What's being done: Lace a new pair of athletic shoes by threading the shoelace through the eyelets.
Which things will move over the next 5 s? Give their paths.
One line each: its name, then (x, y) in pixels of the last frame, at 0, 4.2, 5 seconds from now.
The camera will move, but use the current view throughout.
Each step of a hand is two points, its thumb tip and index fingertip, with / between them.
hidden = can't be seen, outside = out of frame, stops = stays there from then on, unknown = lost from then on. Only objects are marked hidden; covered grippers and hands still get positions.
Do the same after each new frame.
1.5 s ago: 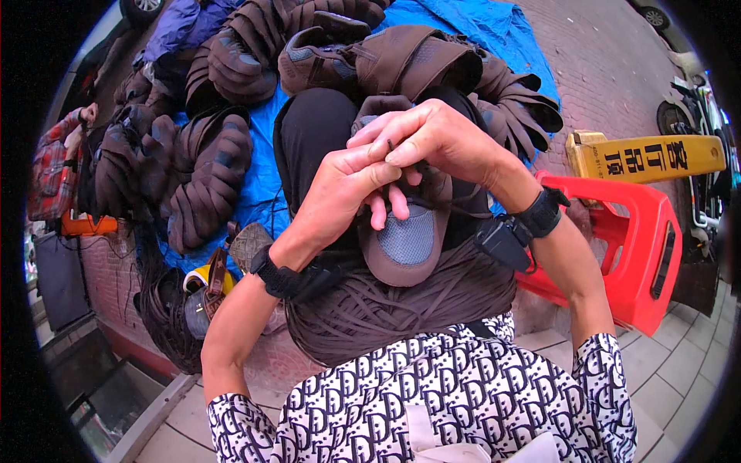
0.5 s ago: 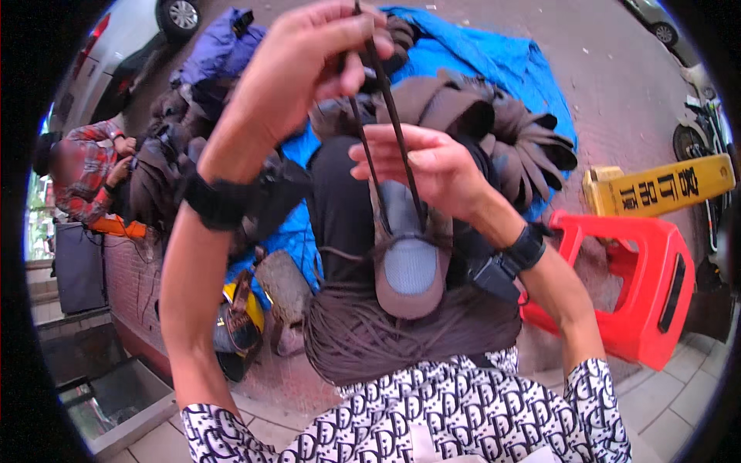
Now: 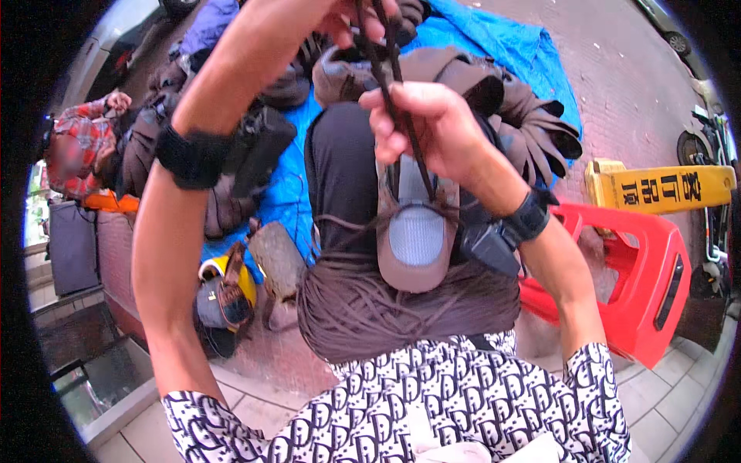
dark brown shoelace: (394, 116) (421, 184) (426, 188)
left hand: outside/(392, 1) (200, 127)/(205, 161) (128, 143)/(131, 143)
right hand: (394, 84)/(366, 105) (688, 85)/(683, 86) (693, 137)/(688, 129)

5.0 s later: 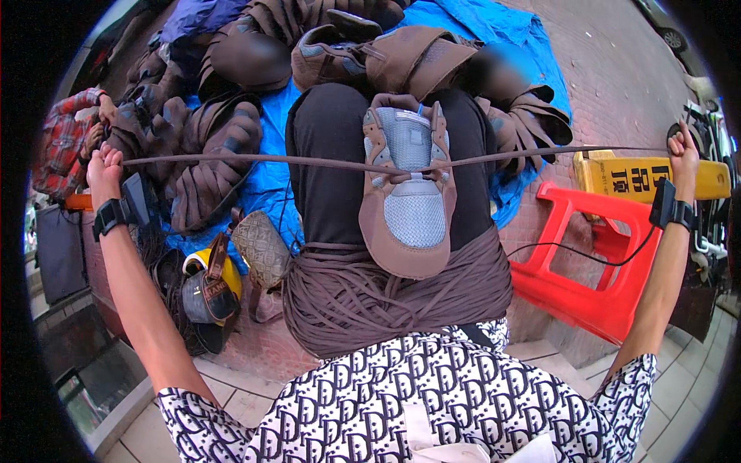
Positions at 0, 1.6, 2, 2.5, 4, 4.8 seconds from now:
brown and grey mesh shoe upper: (408, 188) (404, 197) (406, 200) (386, 194) (376, 197) (374, 200)
dark brown shoelace: (408, 171) (376, 192) (394, 198) (395, 189) (401, 184) (404, 186)
left hand: (98, 147)/(102, 147) (357, 183)/(358, 174) (362, 200)/(374, 175) (364, 176)/(353, 180) (398, 159)/(403, 152) (405, 162)/(404, 169)
right hand: (683, 123)/(677, 114) (409, 203)/(405, 193) (405, 210)/(405, 199) (426, 195)/(425, 185) (426, 179)/(439, 173) (431, 187)/(436, 183)

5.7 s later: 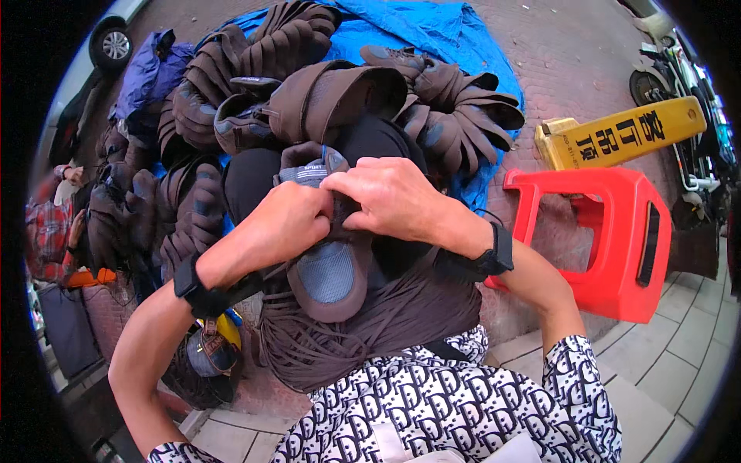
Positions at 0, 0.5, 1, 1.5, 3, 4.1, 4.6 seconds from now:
brown and grey mesh shoe upper: (328, 241) (365, 264) (366, 226) (366, 226) (358, 225) (330, 233) (335, 233)
dark brown shoelace: (340, 226) (341, 253) (329, 214) (332, 218) (328, 217) (328, 218) (332, 223)
left hand: (322, 220)/(322, 217) (316, 258)/(322, 249) (105, 257)/(100, 230) (103, 267)/(104, 253) (295, 228)/(297, 215) (317, 196)/(315, 189) (333, 207)/(331, 217)
right hand: (350, 218)/(330, 186) (316, 256)/(312, 240) (538, 96)/(533, 102) (611, 102)/(604, 98) (371, 160)/(357, 158) (346, 200)/(350, 195) (349, 207)/(352, 194)

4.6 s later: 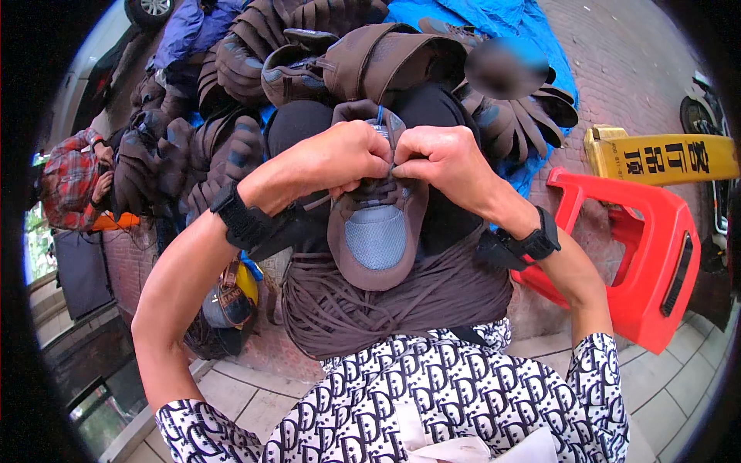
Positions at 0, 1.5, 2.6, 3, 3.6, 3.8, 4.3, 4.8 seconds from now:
brown and grey mesh shoe upper: (376, 199) (394, 196) (396, 204) (387, 199) (377, 202) (376, 201) (375, 201) (381, 202)
dark brown shoelace: (380, 186) (380, 171) (366, 197) (375, 184) (373, 183) (374, 185) (375, 186) (384, 186)
left hand: (383, 170)/(379, 180) (198, 150)/(202, 141) (345, 181)/(349, 158) (342, 164)/(337, 161) (375, 131)/(370, 136) (362, 158)/(363, 159) (353, 145)/(349, 143) (370, 154)/(369, 148)
right hand: (401, 172)/(406, 160) (617, 90)/(607, 88) (384, 194)/(380, 183) (401, 182)/(402, 170) (395, 183)/(400, 170) (395, 182)/(399, 169) (400, 180)/(401, 168) (405, 180)/(408, 168)

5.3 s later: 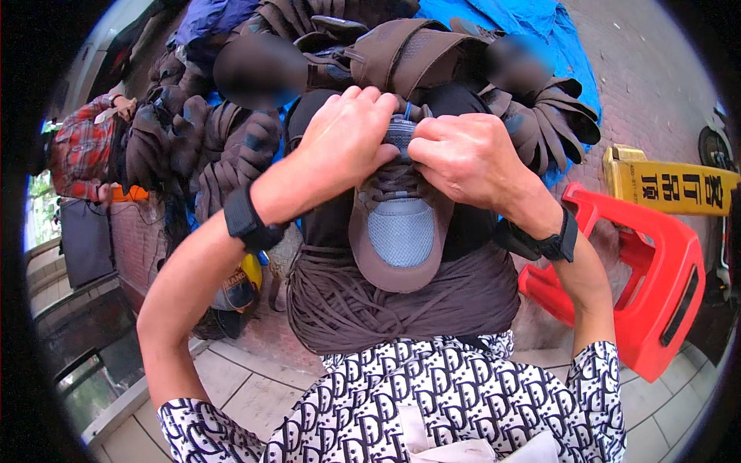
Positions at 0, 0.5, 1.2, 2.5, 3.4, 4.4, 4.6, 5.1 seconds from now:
brown and grey mesh shoe upper: (401, 194) (410, 197) (408, 198) (414, 201) (414, 199) (405, 197) stops
dark brown shoelace: (397, 179) (409, 180) (401, 172) (403, 176) (419, 171) (406, 176) (400, 177) (399, 177)
left hand: (385, 140)/(393, 110) (398, 147)/(406, 125) (392, 137)/(394, 121) (395, 124)/(402, 120) (396, 120)/(406, 120) (414, 128)/(408, 104) (407, 135)/(403, 116) (405, 137)/(409, 122)
right hand: (420, 160)/(430, 155) (442, 152)/(441, 144) (432, 148)/(432, 134) (498, 113)/(490, 101) (557, 68)/(550, 63) (446, 159)/(443, 153) (440, 152)/(444, 146) (443, 150)/(454, 154)

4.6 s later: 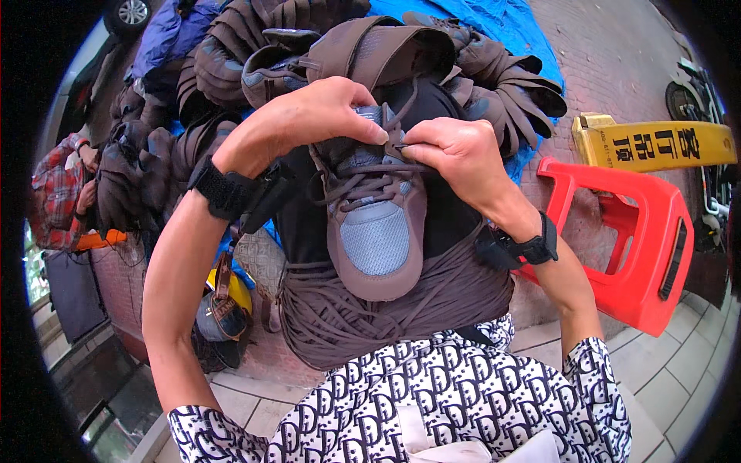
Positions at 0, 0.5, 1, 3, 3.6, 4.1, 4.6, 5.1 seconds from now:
brown and grey mesh shoe upper: (375, 201) (375, 201) (376, 202) (389, 197) (388, 201) (393, 201) (382, 205) (380, 201)
dark brown shoelace: (373, 182) (372, 181) (370, 184) (374, 181) (387, 182) (403, 180) (388, 186) (369, 184)
left hand: (374, 137)/(367, 117) (373, 139)/(374, 122) (373, 141)/(378, 122) (390, 118)/(405, 118) (371, 142)/(373, 127) (388, 148)/(395, 132) (369, 153)/(375, 138) (351, 134)/(351, 109)
right hand: (411, 149)/(414, 143) (414, 147)/(425, 149) (410, 154)/(418, 154) (404, 140)/(411, 137) (423, 150)/(413, 129) (422, 134)/(410, 120) (397, 139)/(398, 126) (386, 145)/(387, 128)

